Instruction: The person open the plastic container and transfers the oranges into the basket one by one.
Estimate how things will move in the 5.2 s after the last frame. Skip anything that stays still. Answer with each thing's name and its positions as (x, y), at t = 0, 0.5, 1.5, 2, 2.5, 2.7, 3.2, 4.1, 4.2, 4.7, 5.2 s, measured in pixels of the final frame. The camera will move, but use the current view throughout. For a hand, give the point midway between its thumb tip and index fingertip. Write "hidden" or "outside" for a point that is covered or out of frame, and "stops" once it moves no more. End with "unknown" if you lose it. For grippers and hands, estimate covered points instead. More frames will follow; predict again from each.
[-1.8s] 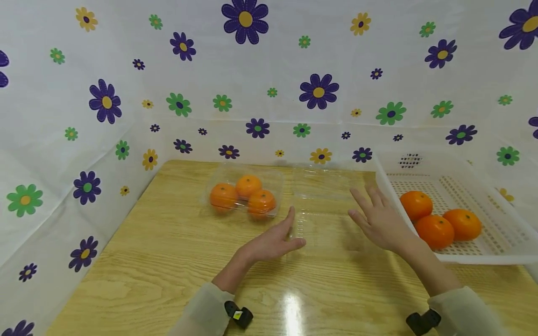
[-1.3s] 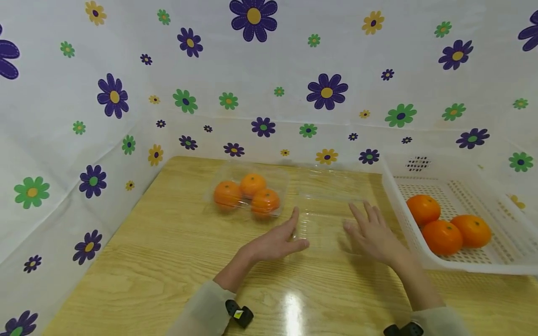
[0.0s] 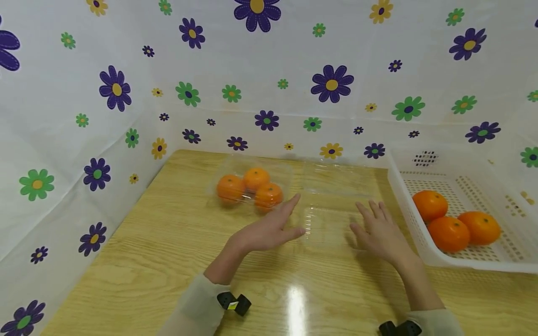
left hand: (292, 208) (261, 190) (217, 183) (217, 185) (216, 189) (216, 191) (213, 193) (214, 190) (214, 190) (214, 191) (211, 194)

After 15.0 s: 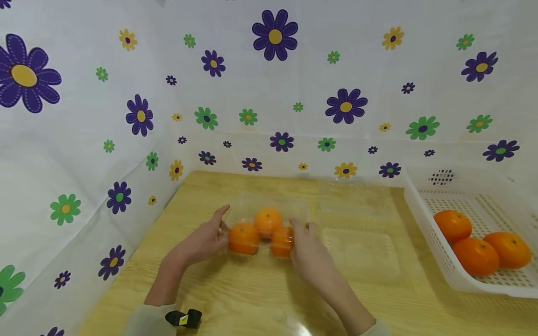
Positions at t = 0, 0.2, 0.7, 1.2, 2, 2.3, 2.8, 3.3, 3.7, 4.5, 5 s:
right hand: (283, 227) (283, 229) (284, 221) (288, 186) (293, 179) (292, 180) (283, 194) (286, 199) (288, 199) (283, 205) (275, 216)

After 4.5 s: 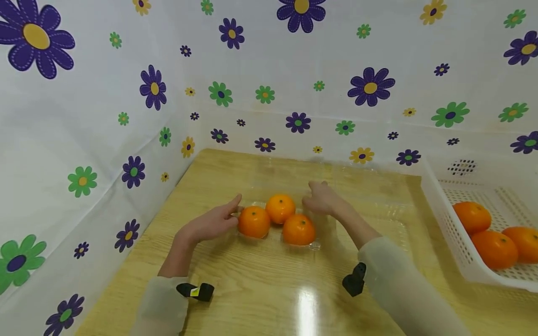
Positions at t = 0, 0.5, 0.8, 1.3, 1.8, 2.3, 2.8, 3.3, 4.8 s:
right hand: (297, 190) (290, 200) (288, 213) (284, 218) (281, 220) stops

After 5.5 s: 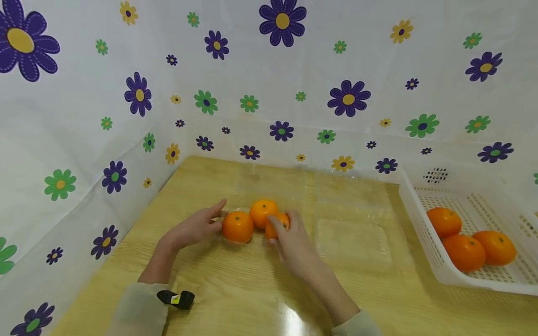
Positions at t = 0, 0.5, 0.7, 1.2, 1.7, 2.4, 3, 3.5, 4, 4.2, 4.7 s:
orange: (278, 226) (276, 225) (274, 226) (274, 226) (273, 231) (275, 226) (285, 217) (305, 205) (321, 200) (330, 197) (354, 193)
right hand: (260, 225) (258, 225) (257, 224) (256, 226) (253, 233) (255, 222) (264, 213) (285, 200) (299, 194) (308, 192) (332, 186)

